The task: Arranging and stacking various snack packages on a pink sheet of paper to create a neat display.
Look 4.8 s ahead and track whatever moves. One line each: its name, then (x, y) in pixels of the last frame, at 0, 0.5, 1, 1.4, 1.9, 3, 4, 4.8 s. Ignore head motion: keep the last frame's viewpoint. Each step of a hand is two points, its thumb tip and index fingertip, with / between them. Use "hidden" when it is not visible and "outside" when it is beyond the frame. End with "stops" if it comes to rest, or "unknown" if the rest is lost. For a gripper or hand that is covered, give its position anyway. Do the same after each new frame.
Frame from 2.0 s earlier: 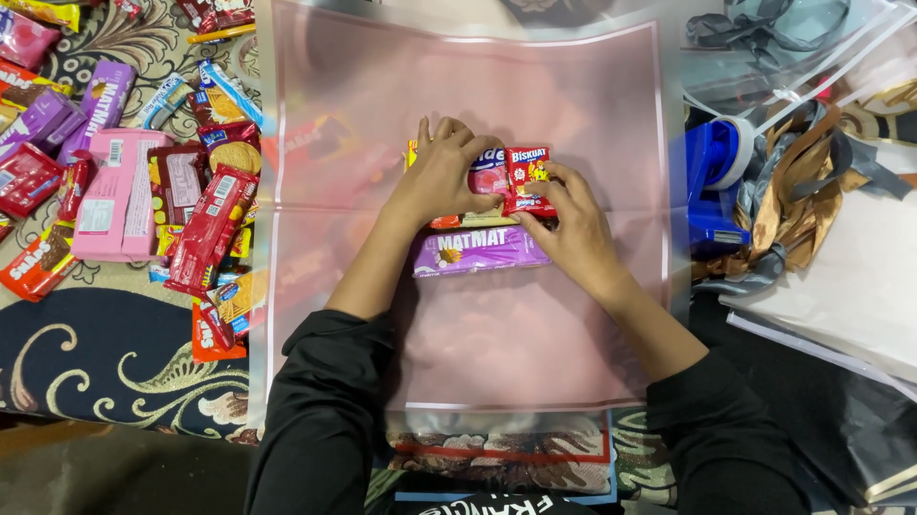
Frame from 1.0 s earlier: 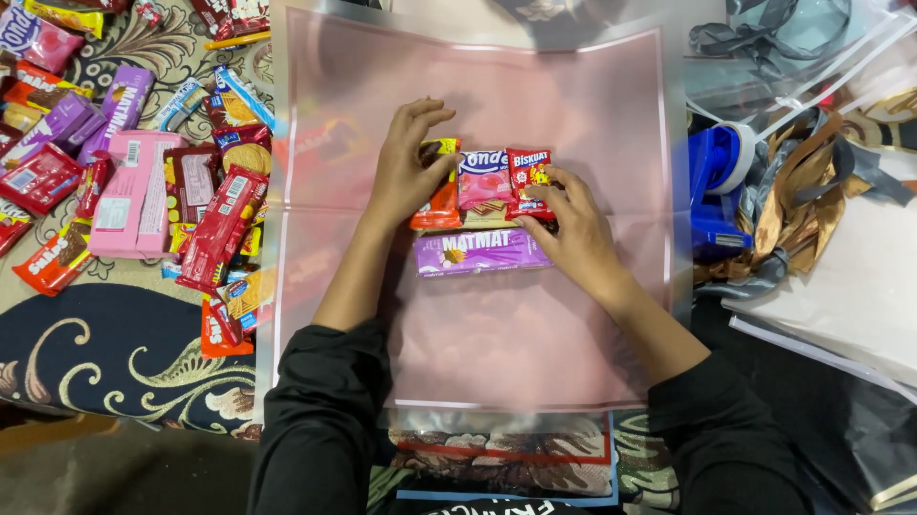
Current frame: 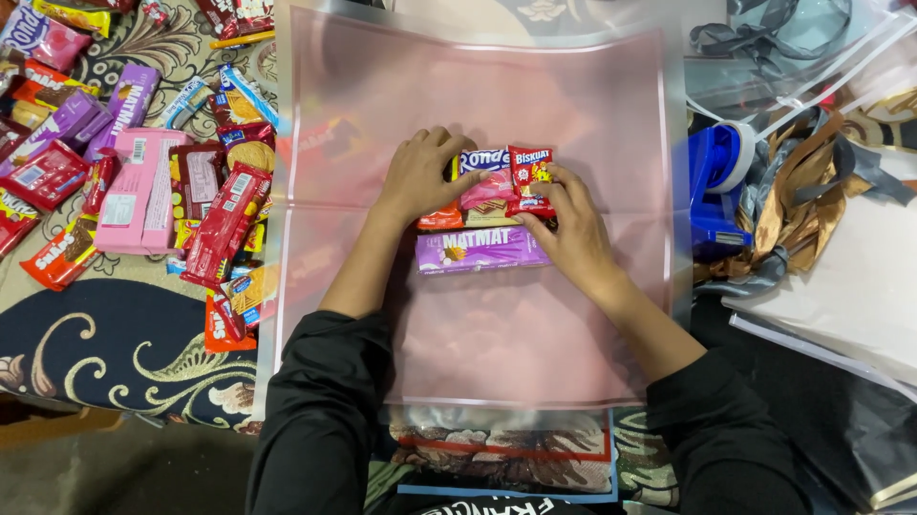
red Ritz chocolate pack: (226, 226) (226, 226) (226, 226) (226, 226) (226, 226) (226, 226) (197, 186) (481, 245)
left hand: (483, 174)/(473, 151) (482, 174)/(475, 153) (485, 173)/(480, 150) (486, 173)/(483, 148) (486, 166)/(486, 144) (394, 184)/(397, 175) (233, 184)/(167, 166) (426, 268)/(432, 254)
right hand: (521, 216)/(535, 189) (480, 283)/(489, 255) (482, 260)/(486, 247) (541, 200)/(548, 186) (535, 206)/(551, 184) (572, 185)/(574, 181) (579, 180)/(589, 171) (537, 223)/(547, 195)

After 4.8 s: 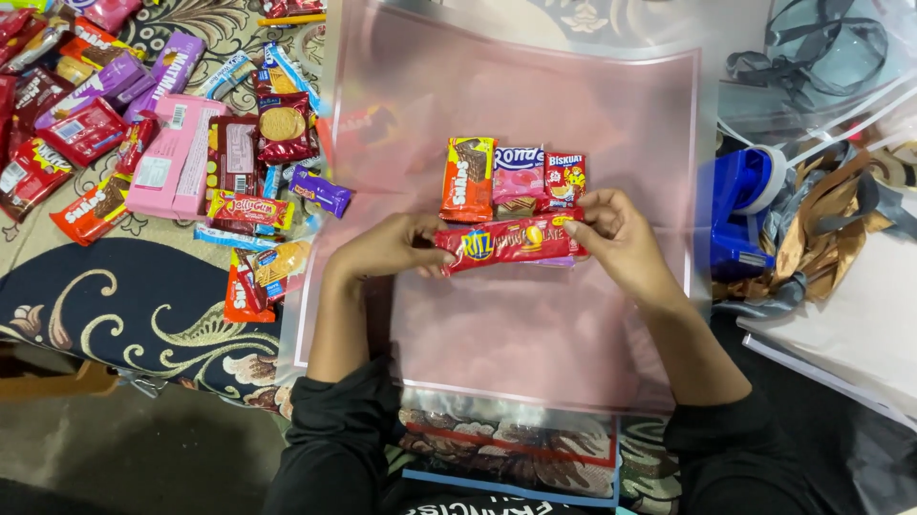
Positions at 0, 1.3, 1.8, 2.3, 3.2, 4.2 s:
left hand: (454, 260)/(460, 247) (448, 237)/(446, 242) (452, 238)/(444, 243) (444, 222)/(435, 234) (495, 232)/(501, 209) (362, 163)/(334, 143)
right hand: (567, 227)/(578, 200) (568, 235)/(584, 227) (584, 208)/(593, 193) (584, 211)/(584, 196) (545, 229)/(542, 189) (618, 179)/(608, 175)

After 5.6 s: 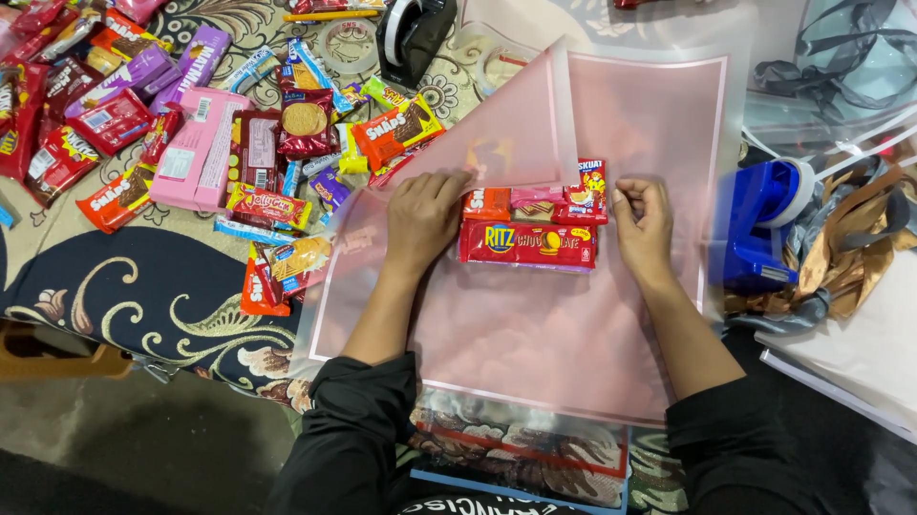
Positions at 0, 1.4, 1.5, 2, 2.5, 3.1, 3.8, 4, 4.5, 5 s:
purple and yellow JollyGum packet: (331, 190) (331, 190) (331, 190) (328, 183) (326, 178) (324, 154) (409, 172) (432, 178) (541, 234) (557, 246)
left hand: (458, 193)/(473, 174) (427, 172)/(428, 162) (411, 165)/(413, 157) (325, 155)/(329, 148) (342, 187)/(311, 179) (323, 146)/(266, 128) (411, 167)/(397, 151) (424, 162)/(420, 145) (539, 229)/(543, 202) (554, 249)/(562, 222)
right hand: (618, 193)/(621, 185) (612, 196)/(618, 187) (611, 197)/(616, 187) (610, 197)/(615, 187) (610, 196)/(616, 186) (614, 194)/(610, 187) (618, 193)/(614, 188) (625, 191)/(621, 182) (581, 221)/(591, 196) (567, 238)/(577, 223)

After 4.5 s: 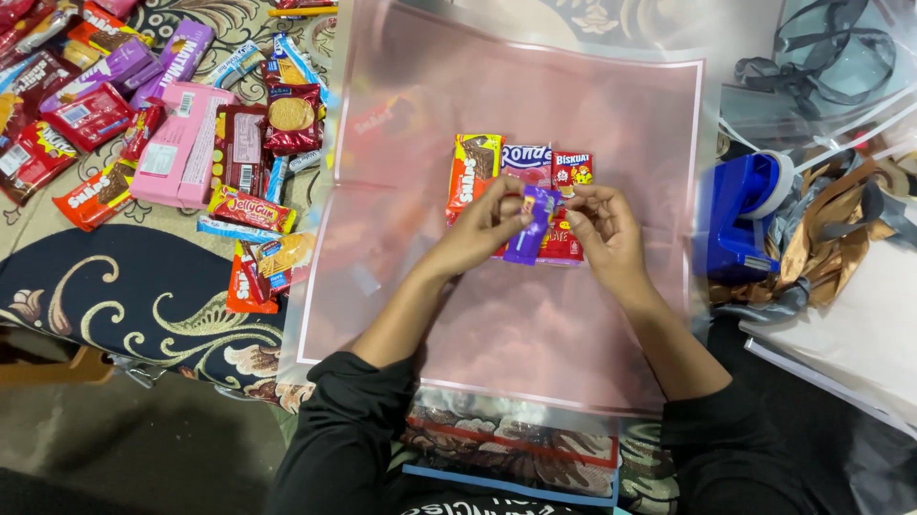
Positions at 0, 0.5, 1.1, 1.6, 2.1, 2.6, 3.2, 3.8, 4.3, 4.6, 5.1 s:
purple and yellow JollyGum packet: (532, 225) (549, 236) (540, 231) (546, 214) (543, 221) (547, 229) (535, 226) (548, 210) (539, 206) (530, 204) (527, 208)
left hand: (529, 222)/(533, 196) (544, 242)/(551, 215) (536, 249)/(545, 204) (525, 238)/(548, 187) (538, 238)/(538, 212) (542, 246)/(545, 229) (527, 211)/(523, 193) (530, 216)/(525, 187) (522, 215)/(501, 175) (511, 211)/(499, 185) (497, 198)/(496, 189)
right hand: (570, 215)/(580, 190) (557, 231)/(566, 216) (563, 250)/(552, 241) (549, 242)/(561, 211) (548, 243)/(571, 204) (547, 240)/(556, 214) (556, 234)/(552, 215) (579, 216)/(595, 204) (571, 211)/(591, 198) (563, 212)/(567, 201) (563, 218)/(561, 199)

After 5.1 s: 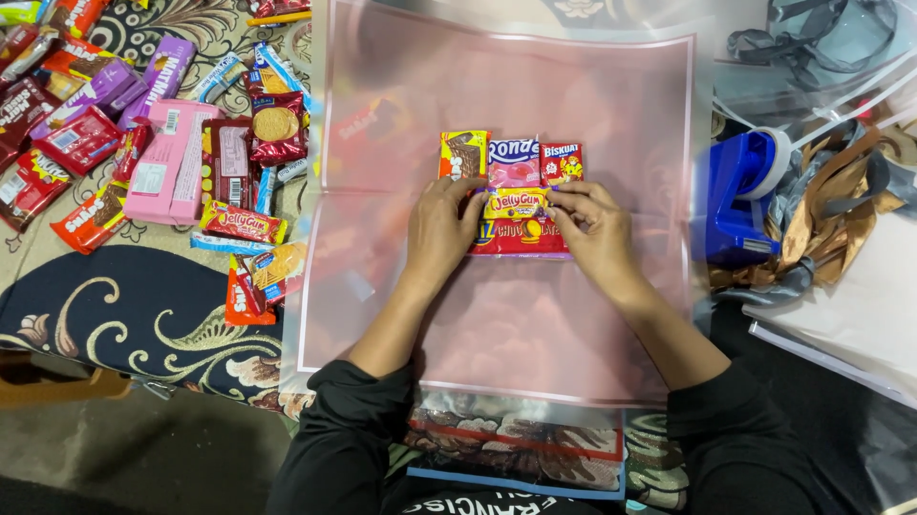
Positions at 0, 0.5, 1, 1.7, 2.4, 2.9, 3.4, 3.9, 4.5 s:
left hand: (485, 195)/(483, 186) (485, 194)/(485, 189) (506, 210)/(517, 179) (530, 243)/(526, 179) (528, 234)/(522, 181) (443, 167)/(456, 150) (459, 185)/(465, 160) (499, 212)/(498, 182) (507, 224)/(508, 184)
right hand: (555, 210)/(551, 192) (553, 211)/(550, 194) (543, 224)/(546, 195) (578, 192)/(583, 174) (572, 198)/(579, 174) (559, 203)/(560, 189) (539, 219)/(538, 204) (548, 216)/(555, 191) (540, 220)/(546, 197)

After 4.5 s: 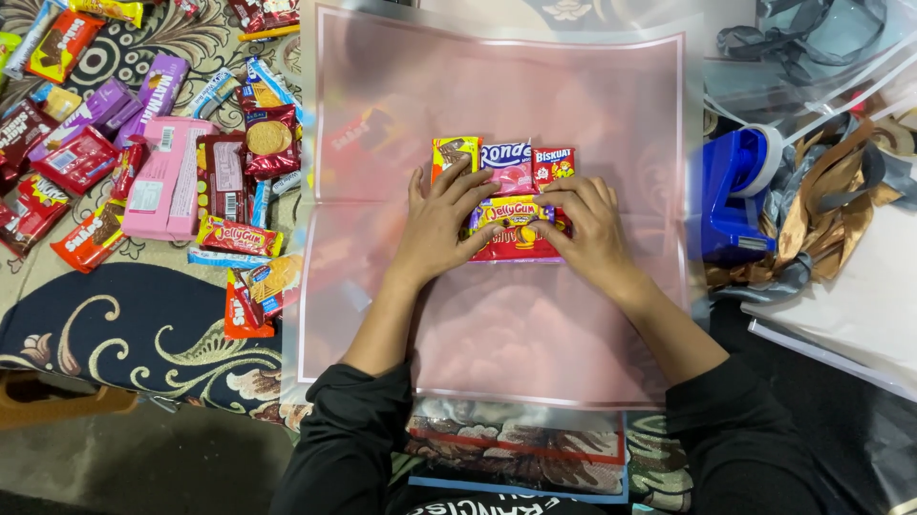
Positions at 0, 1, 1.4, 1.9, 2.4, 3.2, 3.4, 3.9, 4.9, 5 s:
left hand: (500, 227)/(499, 187) (491, 148)/(486, 147) (490, 148)/(485, 151) (483, 144)/(481, 124) (489, 274)/(496, 181) (468, 285)/(476, 172) stops
right hand: (532, 222)/(538, 199) (506, 258)/(502, 214) (506, 258)/(502, 215) (510, 257)/(511, 216) (506, 269)/(503, 218) (528, 226)/(535, 191) (530, 222)/(536, 196) (530, 221)/(532, 201) (559, 200)/(547, 188) (562, 199)/(547, 185)

